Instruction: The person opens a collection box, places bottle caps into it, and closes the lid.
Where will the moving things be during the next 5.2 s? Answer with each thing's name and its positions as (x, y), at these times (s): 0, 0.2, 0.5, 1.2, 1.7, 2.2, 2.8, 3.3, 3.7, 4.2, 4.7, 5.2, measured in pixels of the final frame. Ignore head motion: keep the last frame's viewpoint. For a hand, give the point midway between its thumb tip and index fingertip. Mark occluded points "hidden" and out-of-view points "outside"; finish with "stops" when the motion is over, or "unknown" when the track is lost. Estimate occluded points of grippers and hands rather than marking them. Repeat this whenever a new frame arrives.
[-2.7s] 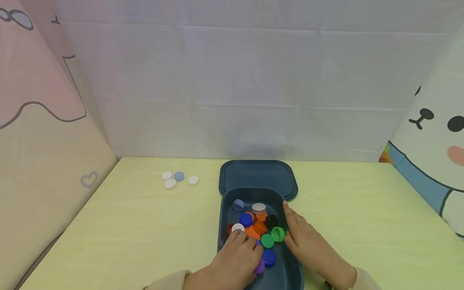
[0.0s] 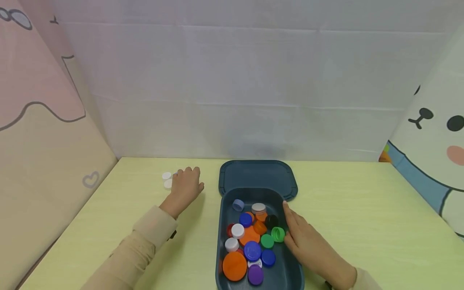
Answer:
white bottle cap: (194, 180) (194, 180) (194, 180) (196, 180) (198, 181) (214, 180) (239, 202) (239, 211) (238, 216) (237, 217) stops
left hand: (198, 182) (195, 182) (191, 182) (192, 183) (195, 182) (211, 184) (236, 203) (235, 209) (234, 211) (235, 210) (226, 197) (200, 183)

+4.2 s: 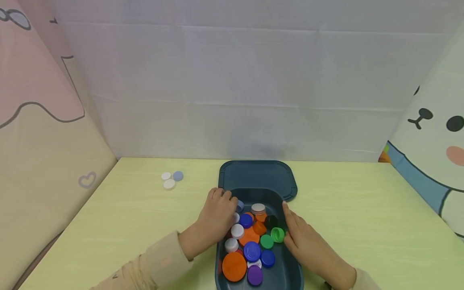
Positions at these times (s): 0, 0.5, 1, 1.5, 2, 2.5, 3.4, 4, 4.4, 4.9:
larger white bottle cap: (170, 184) (170, 184) (170, 184) (170, 184) (170, 184) (171, 184) (173, 183) (188, 184) (207, 192) (243, 223)
left hand: (234, 210) (225, 197) (199, 183) (181, 182) (167, 185) (166, 188) (169, 187) (186, 186) (204, 195) (241, 224)

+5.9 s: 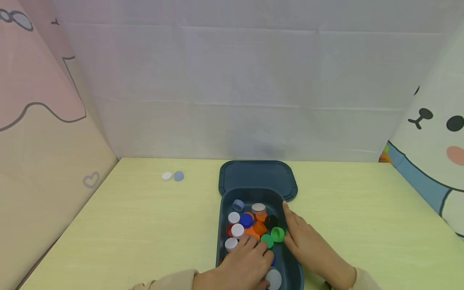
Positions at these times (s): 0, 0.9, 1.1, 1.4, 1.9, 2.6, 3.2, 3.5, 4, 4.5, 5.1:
white bottle cap: (167, 176) (167, 176) (167, 176) (167, 176) (167, 176) (167, 176) (169, 176) (169, 176) (169, 176) (172, 175) (192, 172)
left hand: (268, 274) (257, 238) (248, 220) (227, 200) (194, 184) (168, 181) (165, 179) (165, 179) (165, 179) (168, 178) (190, 175)

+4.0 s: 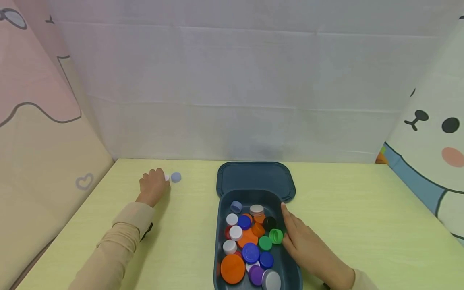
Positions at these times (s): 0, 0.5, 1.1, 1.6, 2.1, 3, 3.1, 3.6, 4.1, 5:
white bottle cap: (167, 177) (169, 176) (190, 174) (227, 186) (254, 208) (266, 230) stops
left hand: (162, 181) (165, 179) (187, 176) (224, 188) (252, 210) (265, 229) (265, 229) (261, 222) (244, 200) (196, 172)

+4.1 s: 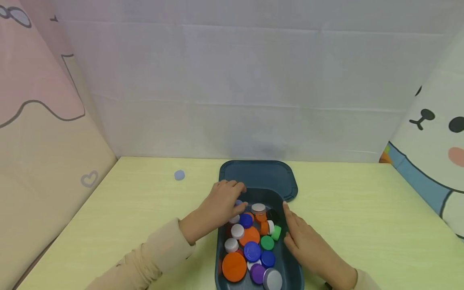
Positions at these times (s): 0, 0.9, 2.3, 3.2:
left hand: (245, 199) (198, 171) (176, 178) (176, 177)

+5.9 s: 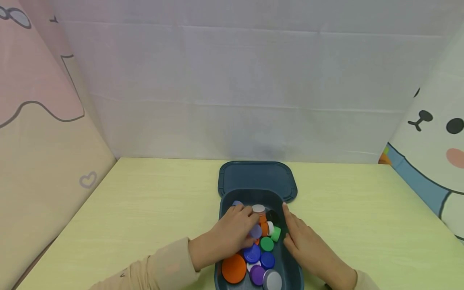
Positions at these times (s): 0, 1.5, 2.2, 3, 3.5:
left hand: (256, 230) (221, 178) (215, 183) stops

